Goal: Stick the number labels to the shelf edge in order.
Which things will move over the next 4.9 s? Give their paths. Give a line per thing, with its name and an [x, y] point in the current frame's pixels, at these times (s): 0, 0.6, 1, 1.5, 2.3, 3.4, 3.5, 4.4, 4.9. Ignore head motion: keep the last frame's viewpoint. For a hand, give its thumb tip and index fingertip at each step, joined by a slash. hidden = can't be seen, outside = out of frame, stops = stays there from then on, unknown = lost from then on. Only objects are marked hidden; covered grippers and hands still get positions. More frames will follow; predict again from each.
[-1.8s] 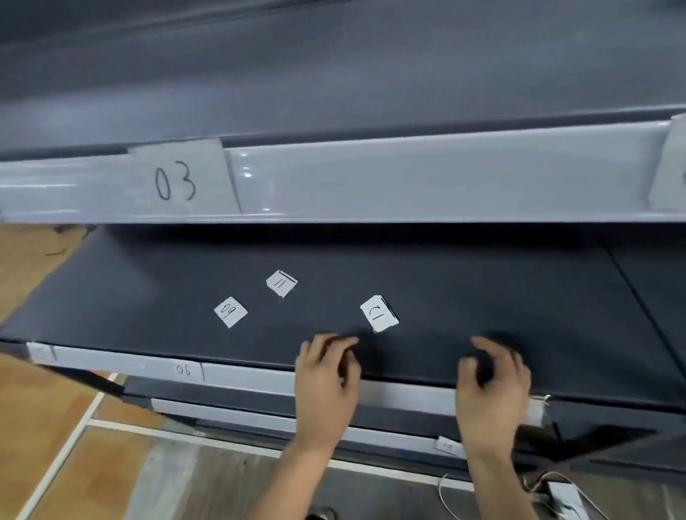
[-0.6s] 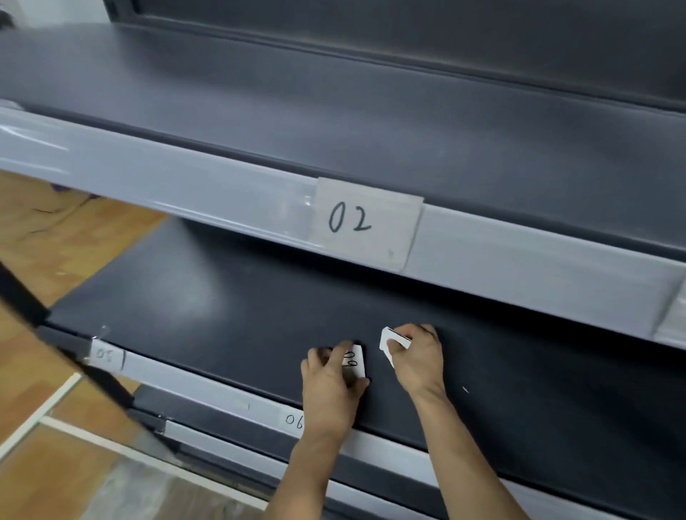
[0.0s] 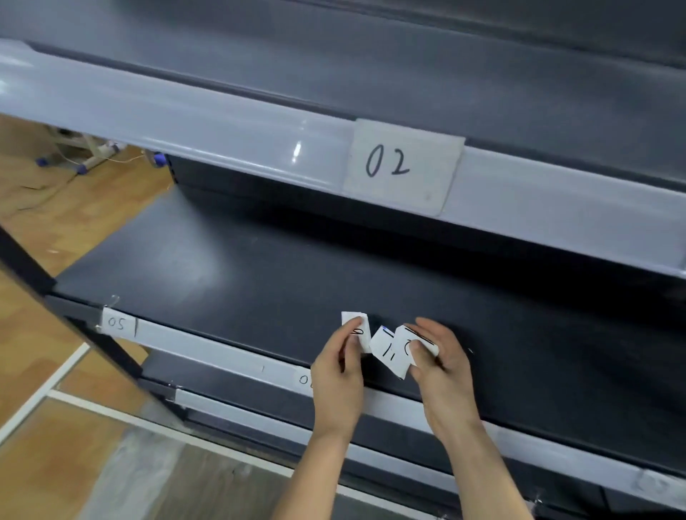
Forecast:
white paper label 09: [356, 331] [402, 439] outside outside outside [84, 501] [107, 462] [166, 396] [162, 397]
white paper label 11: [387, 350] [422, 448] outside outside outside outside hidden hidden hidden
white paper label 12: [414, 346] [463, 467] outside outside outside hidden hidden hidden hidden
left hand: [351, 337]/[362, 318] [397, 433]/[413, 420] outside outside outside [129, 519]/outside [145, 480]/[154, 480] [176, 392]/[181, 407] [178, 397]/[178, 405]
right hand: [411, 345]/[413, 321] [461, 450]/[454, 407] outside outside outside [144, 495]/[139, 505] [159, 457]/[155, 463] [189, 385]/[194, 384] [182, 389]/[189, 388]

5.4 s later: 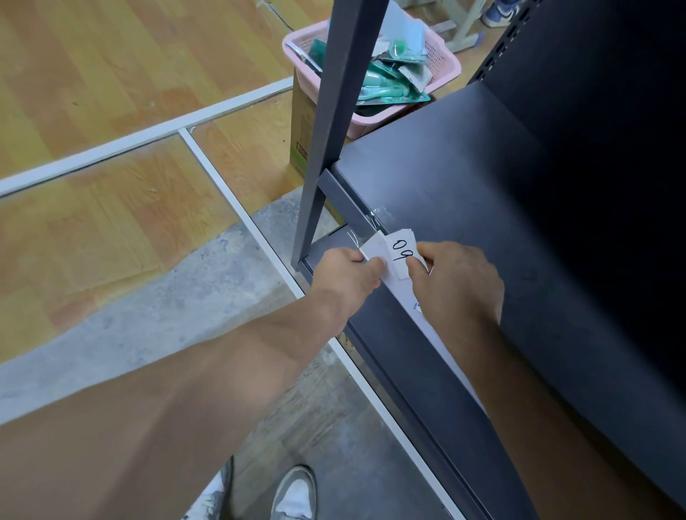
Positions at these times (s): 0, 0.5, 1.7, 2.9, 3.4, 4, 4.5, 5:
white paper label 09: [402, 252] [403, 263] [405, 276] hidden hidden hidden hidden [388, 267]
left hand: [377, 259]/[375, 277] [373, 265]/[374, 278] [396, 237]/[380, 263] outside outside outside outside outside
right hand: [420, 250]/[428, 264] [424, 265]/[432, 285] [403, 280]/[414, 242] outside outside outside outside outside

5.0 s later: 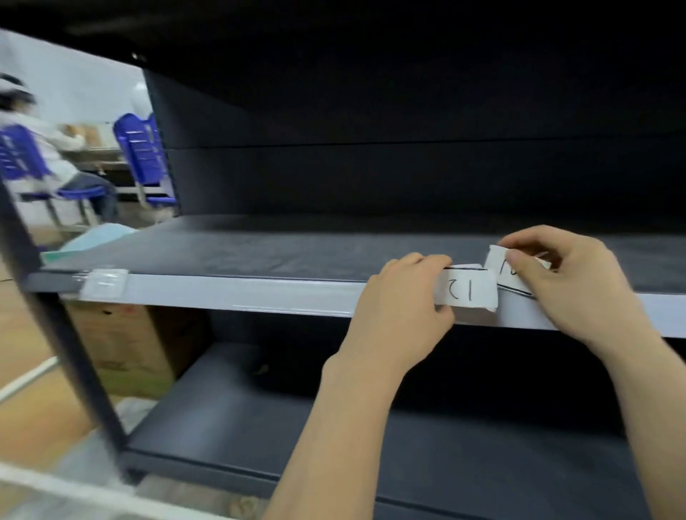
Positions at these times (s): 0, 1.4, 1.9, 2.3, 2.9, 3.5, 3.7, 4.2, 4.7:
white paper label 12: [466, 288] [331, 291] [264, 313] [265, 338] [256, 341] [255, 333] [267, 313] [395, 271] [432, 279]
white paper label 10: [512, 271] [352, 260] [298, 263] [284, 264] [241, 273] [233, 280] stops
left hand: [438, 301]/[450, 261] [307, 307]/[324, 274] [250, 327]/[265, 299] [253, 361]/[236, 348] [246, 369]/[210, 347] [251, 361]/[211, 338] [256, 336]/[240, 326] [375, 285]/[377, 272] [419, 301]/[414, 281]
right hand: [509, 253]/[496, 252] [357, 267]/[335, 251] [300, 262]/[284, 245] [286, 260]/[265, 246] [244, 267]/[229, 266] [213, 255]/[228, 286] [223, 247]/[243, 280] [396, 269]/[396, 258] [472, 256]/[466, 259]

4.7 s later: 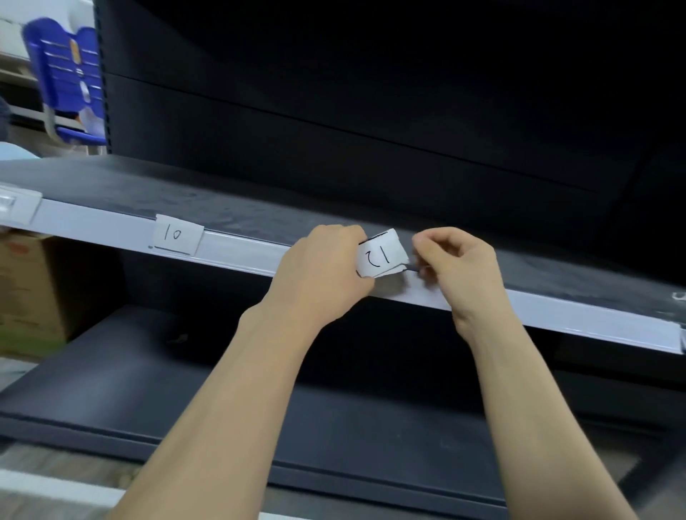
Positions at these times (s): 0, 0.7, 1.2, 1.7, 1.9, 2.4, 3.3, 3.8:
white paper label 11: hidden [373, 256] [414, 244] [471, 249] [453, 257] [430, 272] [431, 285] [432, 285]
white paper label 12: [381, 255] [445, 268] hidden hidden hidden hidden hidden [435, 254]
left hand: [366, 273]/[364, 255] [370, 270]/[368, 237] [418, 271]/[403, 242] [438, 294]/[439, 279] [443, 284]/[445, 273] [437, 285]/[450, 285] [404, 279]/[425, 253] [437, 249]/[439, 262]
right hand: [416, 241]/[411, 242] [448, 251]/[433, 250] [423, 238]/[415, 234] [493, 240]/[473, 239] [472, 245]/[454, 250] [436, 256]/[419, 268] [440, 266]/[409, 259] [426, 240]/[422, 213]

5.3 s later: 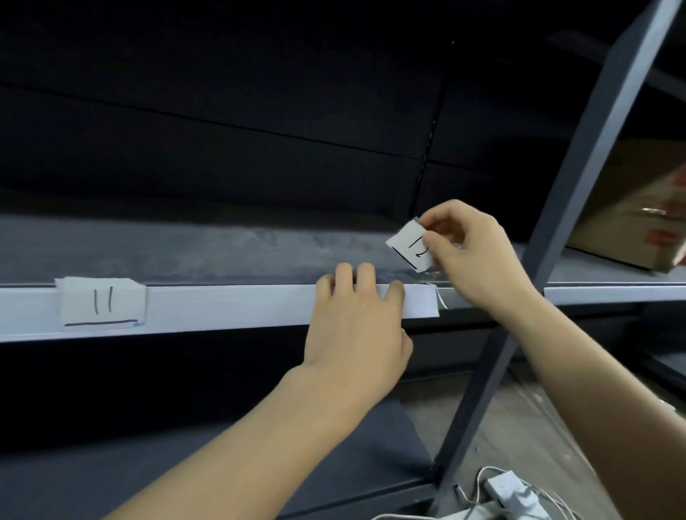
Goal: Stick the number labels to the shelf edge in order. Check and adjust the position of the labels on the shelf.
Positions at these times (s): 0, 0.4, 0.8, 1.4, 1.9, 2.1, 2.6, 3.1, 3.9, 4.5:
white paper label 12: [414, 247] [405, 255] [422, 254] [414, 297] [414, 295] [411, 296] [415, 292] stops
left hand: [398, 321]/[389, 280] [404, 302]/[405, 275] [401, 304]/[410, 280] [397, 305]/[407, 278] [362, 333]/[381, 267] [349, 336]/[369, 276] [143, 301]/[153, 233] outside unknown
right hand: [427, 233]/[417, 226] [421, 243]/[413, 237] [434, 240]/[429, 234] [411, 277]/[396, 279] [406, 329]/[397, 287] [405, 334]/[400, 291] [152, 320]/[185, 259] outside/[43, 265] unknown

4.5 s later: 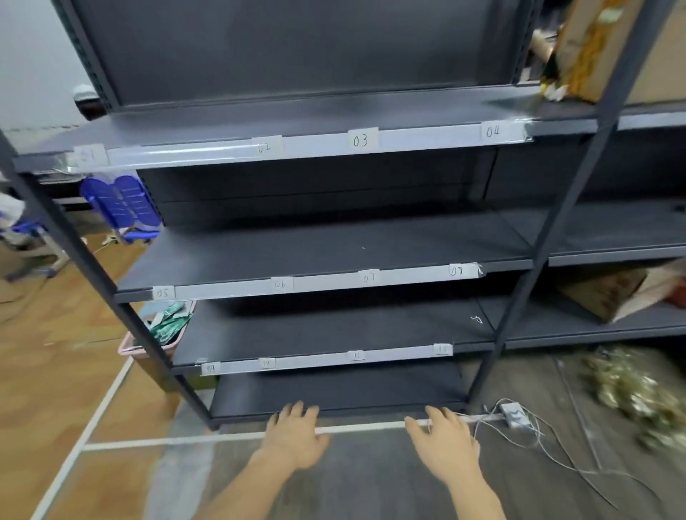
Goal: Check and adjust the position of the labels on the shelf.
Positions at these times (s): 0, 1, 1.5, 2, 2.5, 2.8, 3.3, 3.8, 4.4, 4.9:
white paper label 02: [267, 147] [267, 147] [267, 147] [267, 147] [267, 147] [267, 147] [264, 148] [264, 148] [264, 148] [254, 142]
left hand: [326, 431]/[316, 403] [196, 297]/[180, 266] [163, 401]/[154, 370] [176, 384]/[171, 353] [234, 289]/[233, 266] [218, 176]/[223, 173] [252, 131]/[256, 136] [251, 134]/[252, 137] [252, 134]/[253, 136] [243, 128]/[244, 134]
right hand: [409, 413]/[425, 404] [285, 267]/[309, 239] [243, 378]/[268, 344] [238, 373]/[266, 341] [286, 286]/[290, 265] [280, 190]/[275, 175] [274, 136]/[271, 138] [276, 134]/[270, 139] [275, 134]/[270, 138] [264, 125]/[259, 131]

